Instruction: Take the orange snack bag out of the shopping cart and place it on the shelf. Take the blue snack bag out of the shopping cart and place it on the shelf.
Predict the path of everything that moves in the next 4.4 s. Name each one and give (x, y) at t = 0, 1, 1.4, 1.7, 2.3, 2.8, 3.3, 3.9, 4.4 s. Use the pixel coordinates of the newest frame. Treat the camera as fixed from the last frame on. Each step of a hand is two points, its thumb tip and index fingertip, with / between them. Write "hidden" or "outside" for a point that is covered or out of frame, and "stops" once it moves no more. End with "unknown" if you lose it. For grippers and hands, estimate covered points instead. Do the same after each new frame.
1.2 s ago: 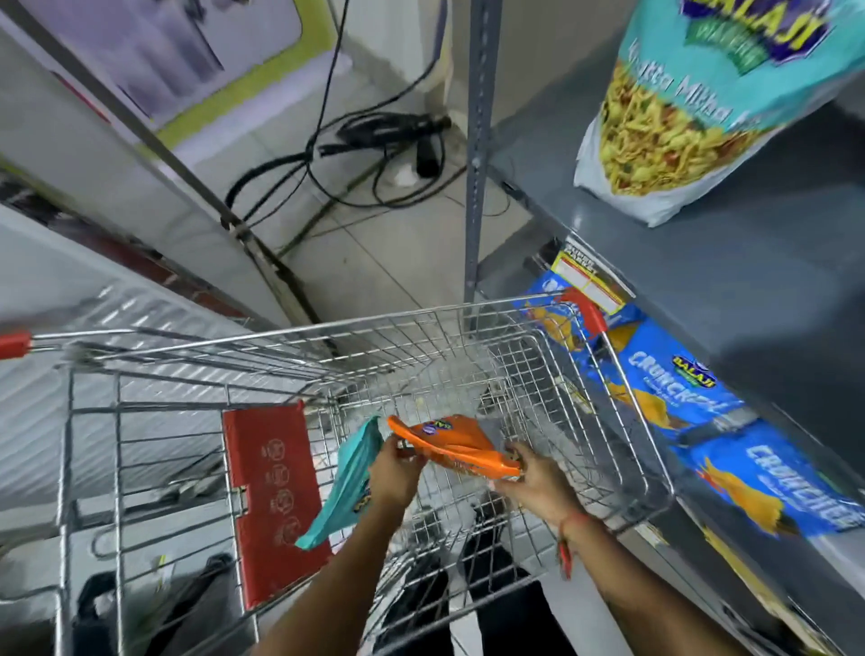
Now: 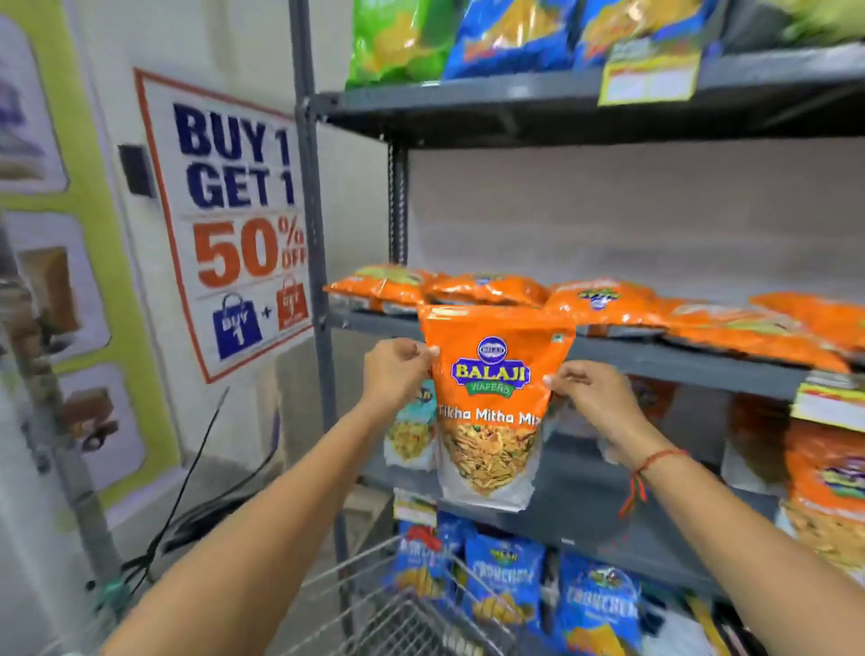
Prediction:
orange Balaji Tikha Mitha Mix pouch: (491, 403) (642, 476) (661, 470) (657, 467) (661, 461) stops
teal Balaji Khatta Mitha Mix pouch: outside outside outside outside outside outside outside (303, 622) (411, 418)
left hand: (438, 349)/(439, 369) (600, 426)/(608, 442) (623, 428)/(625, 438) (622, 427)/(625, 428) (364, 478)/(359, 478) outside outside (255, 641)/(259, 651) (356, 371)/(356, 392)
right hand: (543, 380)/(551, 394) (696, 457)/(705, 476) (709, 456)/(716, 463) (700, 450)/(706, 455) (482, 444)/(487, 433) outside outside (344, 608)/(336, 607) (457, 378)/(466, 402)

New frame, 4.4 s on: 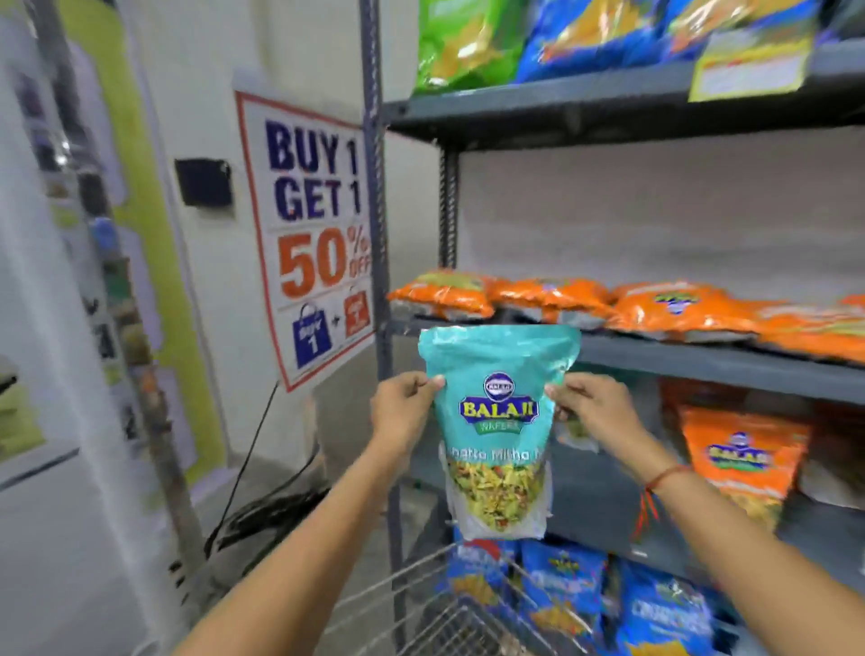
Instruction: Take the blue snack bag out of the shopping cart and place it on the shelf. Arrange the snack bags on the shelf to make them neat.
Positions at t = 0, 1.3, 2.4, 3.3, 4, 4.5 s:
teal Balaji Khatta Mitha Mix pouch: (497, 430) (597, 439) (593, 441) (608, 436) stops
left hand: (440, 382)/(439, 403) (559, 407)/(559, 415) (573, 489)/(556, 465) (728, 535)/(701, 514) (719, 523)/(693, 504) outside/(850, 543)
right hand: (544, 389)/(559, 414) (635, 428)/(630, 438) (583, 499)/(595, 474) (785, 561)/(802, 543) (751, 539)/(754, 513) outside

